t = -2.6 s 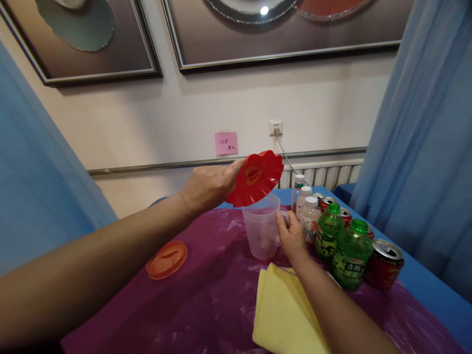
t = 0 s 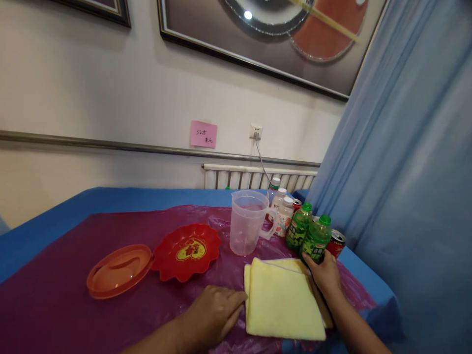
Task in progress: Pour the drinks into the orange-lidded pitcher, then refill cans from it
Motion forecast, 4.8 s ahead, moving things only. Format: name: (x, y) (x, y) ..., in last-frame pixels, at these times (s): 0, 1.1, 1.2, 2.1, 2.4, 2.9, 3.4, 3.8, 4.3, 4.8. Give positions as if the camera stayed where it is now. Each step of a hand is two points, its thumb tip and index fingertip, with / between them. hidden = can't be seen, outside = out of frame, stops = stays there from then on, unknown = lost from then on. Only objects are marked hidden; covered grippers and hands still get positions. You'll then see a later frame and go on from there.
green tea bottle: (317, 240) (276, 192) (272, 193) (252, 209) (253, 206) (258, 193) (265, 188) (265, 190) (268, 189) (280, 188)
left hand: (239, 309)/(249, 305) (229, 303)/(241, 301) (229, 303)/(241, 300) (230, 306)/(240, 304) (230, 307)/(241, 304) (231, 310)/(240, 306) (228, 324)/(236, 318) (223, 338)/(235, 319) (228, 346)/(237, 334) outside/(233, 321)
right hand: (304, 251)/(314, 252) (294, 196)/(282, 183) (289, 191)/(276, 181) (252, 199)/(247, 199) (257, 195)/(249, 194) (266, 183)/(254, 182) (282, 180)/(266, 174) (282, 180)/(267, 175) (288, 186)/(276, 176) (283, 202)/(286, 189)

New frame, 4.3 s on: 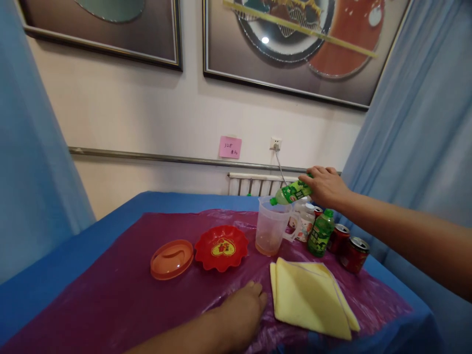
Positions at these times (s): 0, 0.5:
green tea bottle: (293, 192) (304, 191)
left hand: (263, 321)/(269, 315) (260, 327)/(269, 297)
right hand: (312, 189)/(301, 181) (308, 204)/(310, 193)

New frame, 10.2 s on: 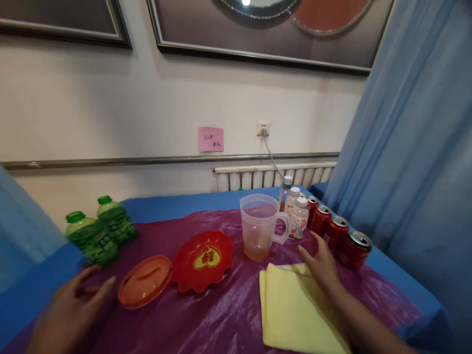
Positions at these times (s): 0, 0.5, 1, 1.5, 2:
clear bottle with peach label: (299, 218) (299, 218) (277, 280) (271, 302) (267, 305)
white bottle cap: (302, 202) (303, 202) (283, 248) (283, 276) (283, 277)
right hand: (300, 245)/(308, 233) (291, 226)/(300, 222) (269, 308)/(268, 269) (265, 347)/(254, 286) (265, 350)/(252, 288)

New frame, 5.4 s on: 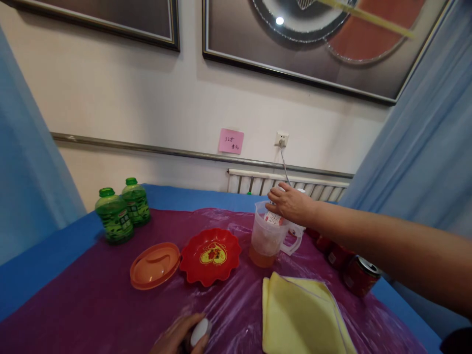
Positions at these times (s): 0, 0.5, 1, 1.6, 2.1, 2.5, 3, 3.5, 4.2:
clear bottle with peach label: (273, 221) (282, 207) (303, 198) (246, 286) (247, 297) (249, 307) (258, 313) (127, 251) (86, 240)
white bottle cap: hidden hidden (198, 299) (230, 271) (241, 278) (250, 287) (252, 276) (99, 230) (71, 217)
right hand: (275, 208)/(271, 208) (286, 200)/(274, 196) (297, 217)/(301, 196) (242, 310)/(251, 270) (237, 333)/(242, 282) outside/(239, 291) outside/(239, 296) (253, 321)/(246, 285) (309, 266)/(309, 253)

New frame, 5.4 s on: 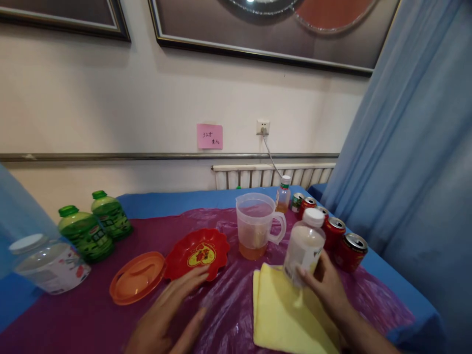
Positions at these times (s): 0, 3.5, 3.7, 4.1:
clear bottle with yellow label: (305, 249) (278, 188) (242, 253) (229, 281)
white bottle cap: (313, 216) (186, 315) (171, 281) (207, 266)
left hand: (210, 311)/(215, 270) (192, 313)/(193, 288) (179, 291)/(179, 261) (209, 273)/(215, 249)
right hand: (297, 267)/(303, 246) (276, 207)/(281, 189) (241, 279)/(249, 240) (226, 309)/(233, 266)

